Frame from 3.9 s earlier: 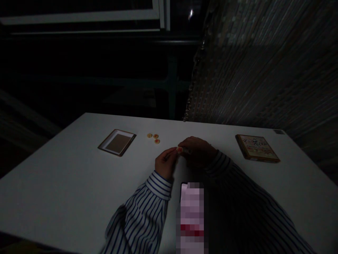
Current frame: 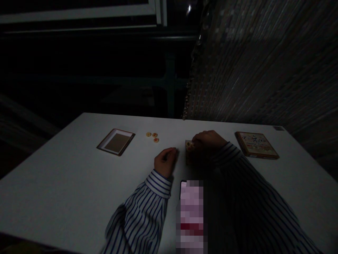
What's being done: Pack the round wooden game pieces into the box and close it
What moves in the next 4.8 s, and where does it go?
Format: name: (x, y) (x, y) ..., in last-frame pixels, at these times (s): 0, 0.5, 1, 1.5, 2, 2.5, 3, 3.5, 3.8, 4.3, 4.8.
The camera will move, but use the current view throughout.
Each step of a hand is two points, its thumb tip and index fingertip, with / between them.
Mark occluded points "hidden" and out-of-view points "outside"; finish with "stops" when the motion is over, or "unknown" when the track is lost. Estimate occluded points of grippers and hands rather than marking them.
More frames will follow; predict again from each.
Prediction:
left hand: (177, 151)/(176, 150) (175, 151)/(174, 149) (171, 148)/(170, 146) (156, 137)/(156, 136) (156, 142)/(154, 139) (158, 143)/(156, 138) stops
right hand: (196, 143)/(194, 142) (198, 137)/(195, 135) (201, 134)/(196, 131) (201, 131)/(196, 127) (184, 130)/(181, 128) (169, 138)/(166, 136) (168, 140)/(165, 137) (167, 139)/(165, 137) (168, 140)/(165, 137) (171, 136)/(169, 133) (180, 133)/(177, 130)

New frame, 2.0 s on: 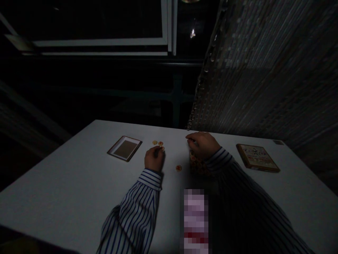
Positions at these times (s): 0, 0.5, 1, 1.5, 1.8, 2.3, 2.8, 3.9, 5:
round wooden game piece: (162, 149) (162, 148) (163, 149) (162, 149) (162, 149) (162, 148) (164, 149) (180, 149) (185, 154)
left hand: (162, 150)/(160, 147) (163, 151)/(161, 147) (164, 152)/(162, 147) (163, 150)/(161, 146) (163, 149)/(161, 146) (163, 148)/(161, 144) (165, 150)/(163, 145) (181, 151)/(178, 145) (185, 157)/(183, 152)
right hand: (189, 141)/(186, 138) (174, 147)/(172, 145) (173, 149)/(170, 146) (173, 148)/(170, 146) (173, 149)/(170, 146) (177, 145)/(174, 143) (185, 143)/(182, 140) (194, 142)/(190, 140) (186, 152)/(184, 151)

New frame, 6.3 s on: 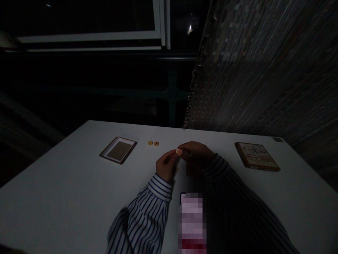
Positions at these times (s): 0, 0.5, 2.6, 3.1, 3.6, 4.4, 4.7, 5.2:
right hand: (179, 155)/(177, 151) (183, 151)/(182, 147) (192, 154)/(191, 152) stops

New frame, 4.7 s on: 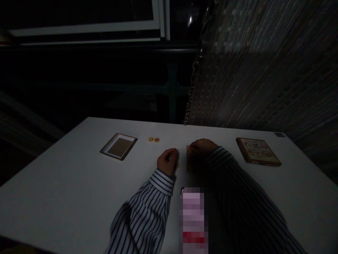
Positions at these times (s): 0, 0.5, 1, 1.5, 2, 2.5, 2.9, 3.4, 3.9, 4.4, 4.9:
round wooden game piece: (156, 140) (156, 140) (156, 140) (156, 140) (156, 140) (156, 140) (157, 140) (157, 140) (157, 140) (158, 136) (164, 138)
left hand: (177, 152)/(176, 150) (177, 152)/(176, 150) (177, 152)/(176, 150) (176, 152)/(175, 150) (171, 148)/(171, 145) (158, 145)/(158, 140) (158, 144)/(156, 137) (159, 142)/(157, 137) (159, 142)/(158, 137) (161, 139)/(160, 134) (167, 140)/(166, 134)
right hand: (192, 149)/(191, 149) (192, 149)/(191, 149) (193, 148)/(191, 146) (195, 142)/(192, 141) (195, 139)/(192, 137) (181, 141)/(179, 139) (171, 144)/(169, 140) (169, 145)/(168, 141) (171, 144)/(169, 140) (174, 142)/(172, 137) (181, 141)/(178, 135)

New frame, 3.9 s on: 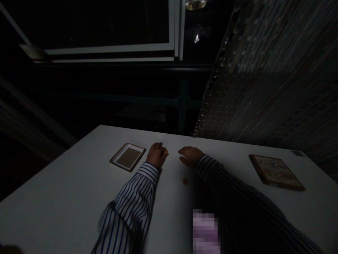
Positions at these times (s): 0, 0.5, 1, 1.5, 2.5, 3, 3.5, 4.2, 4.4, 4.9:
round wooden game piece: (166, 152) (168, 149) (174, 152) (181, 158) (187, 169) (188, 171) (189, 169) stops
left hand: (167, 154)/(167, 149) (170, 152)/(169, 146) (177, 154)/(176, 148) (184, 161)/(182, 154) (194, 171)/(189, 167) (194, 172)/(190, 168) (190, 169)/(188, 166) (188, 168)/(188, 165) (188, 168)/(189, 165) (188, 169)/(186, 167)
right hand: (181, 158)/(178, 153) (184, 156)/(181, 150) (191, 156)/(188, 149) (200, 159)/(196, 152) (201, 164)/(196, 157) (199, 167)/(194, 159) (197, 169)/(192, 161) (193, 169)/(189, 167) (195, 168)/(190, 165) (195, 169)/(189, 168)

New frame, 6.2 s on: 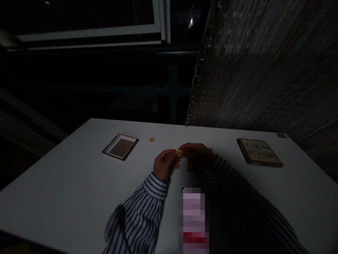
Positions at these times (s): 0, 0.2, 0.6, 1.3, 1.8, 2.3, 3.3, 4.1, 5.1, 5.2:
round wooden game piece: (179, 152) (179, 153) (178, 151) (178, 151) (182, 148) (191, 142) hidden hidden hidden hidden
left hand: (177, 154)/(175, 151) (177, 154)/(175, 151) (176, 153)/(174, 151) (177, 154)/(174, 150) (177, 154)/(175, 151) (182, 160)/(182, 155) (186, 165)/(186, 158) stops
right hand: (183, 153)/(179, 151) (183, 152)/(179, 151) (183, 152)/(179, 151) (179, 155)/(177, 150) (183, 152)/(180, 145) (193, 146)/(191, 139) (199, 150)/(198, 148) stops

